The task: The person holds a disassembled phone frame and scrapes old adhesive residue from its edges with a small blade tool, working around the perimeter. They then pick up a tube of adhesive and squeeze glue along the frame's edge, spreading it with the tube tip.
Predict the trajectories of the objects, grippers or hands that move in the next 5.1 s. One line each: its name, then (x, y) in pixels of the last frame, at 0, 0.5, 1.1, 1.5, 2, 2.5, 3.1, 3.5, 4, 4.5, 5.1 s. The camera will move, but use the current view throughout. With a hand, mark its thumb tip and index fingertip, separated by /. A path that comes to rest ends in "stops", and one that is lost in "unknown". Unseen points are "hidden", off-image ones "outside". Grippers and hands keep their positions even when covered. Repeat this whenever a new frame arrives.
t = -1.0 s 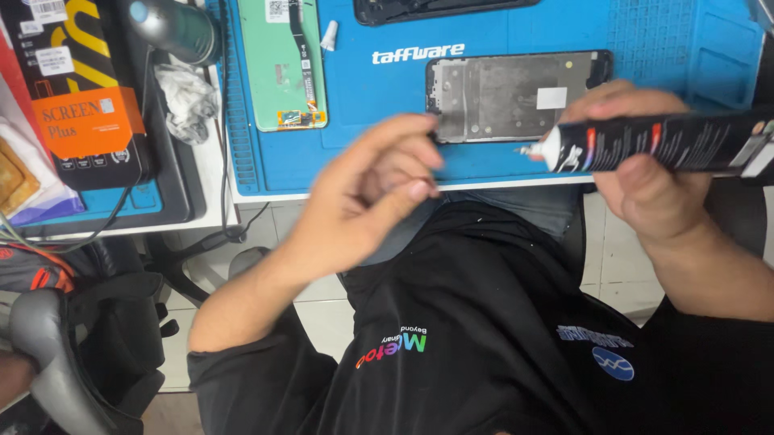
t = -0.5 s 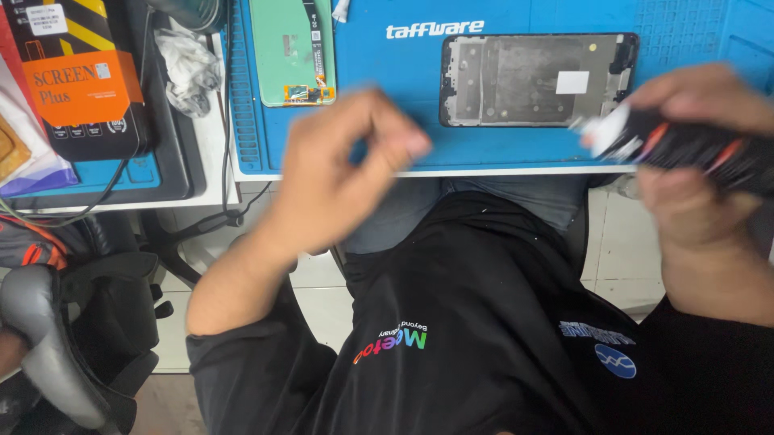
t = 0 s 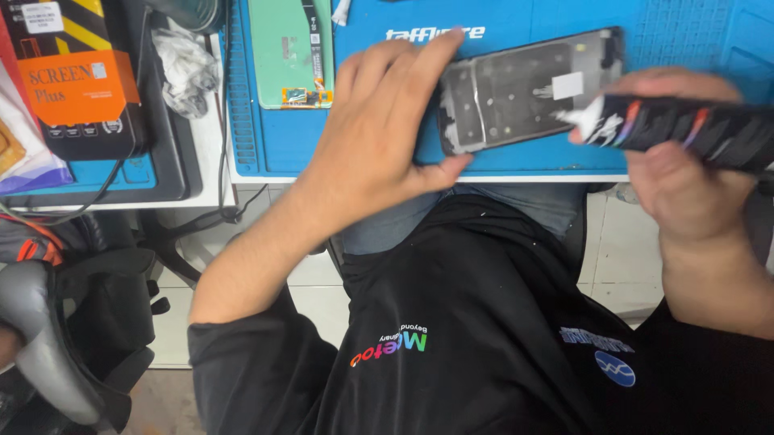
black adhesive tube: (683, 129) (560, 206) (545, 215) (546, 215) (549, 219) (549, 219) (555, 222) (562, 225) (573, 228) (593, 209) (587, 198)
left hand: (459, 161)/(450, 38) (356, 85)/(336, 94) (358, 87)/(336, 99) (377, 118)/(423, 84) (408, 137)/(461, 86) (414, 136)/(460, 95) (417, 135)/(460, 94) (412, 135)/(460, 94) stops
right hand: (655, 154)/(633, 104) (511, 215)/(515, 155) (502, 228)/(508, 167) (506, 222)/(510, 168) (509, 220)/(515, 169) (509, 221)/(515, 171) (512, 222)/(517, 178) (518, 228)/(517, 183) (526, 226)/(525, 189) (540, 229)/(522, 182) (536, 215)/(524, 166)

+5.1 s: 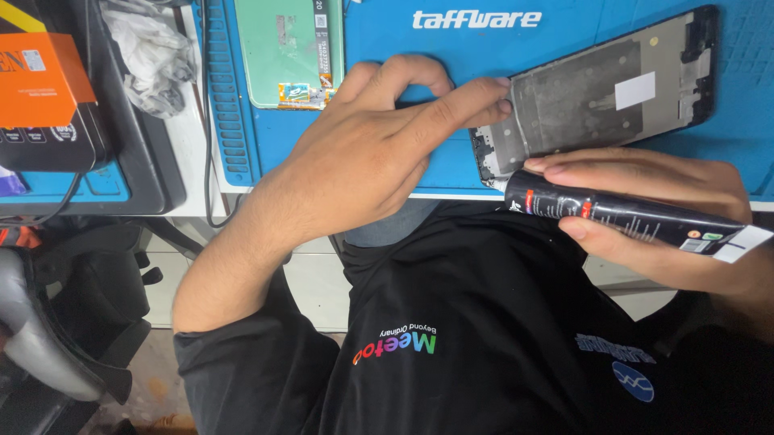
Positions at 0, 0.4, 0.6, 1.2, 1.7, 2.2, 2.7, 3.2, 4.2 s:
black adhesive tube: (626, 216) (633, 199) (629, 201) (671, 175) (486, 249) (330, 164) (266, 203) (257, 209) (264, 201)
disassembled phone frame: (593, 95) (593, 95) (593, 95) (593, 95) (593, 95) (609, 94) (602, 111) stops
left hand: (431, 127)/(496, 90) (427, 128)/(494, 90) (429, 130)/(491, 90) (428, 138)/(489, 103) (425, 232)/(407, 125) (272, 139)/(271, 36) (187, 152)/(210, 52) (165, 157)/(199, 59) (180, 144)/(212, 51)
right hand: (564, 228)/(558, 173) (583, 210)/(566, 166) (572, 208)/(559, 162) (602, 231)/(538, 181) (479, 241)/(492, 207) (564, 153)/(550, 68) (546, 176)/(503, 145) (545, 181)/(500, 156) (555, 181)/(503, 174)

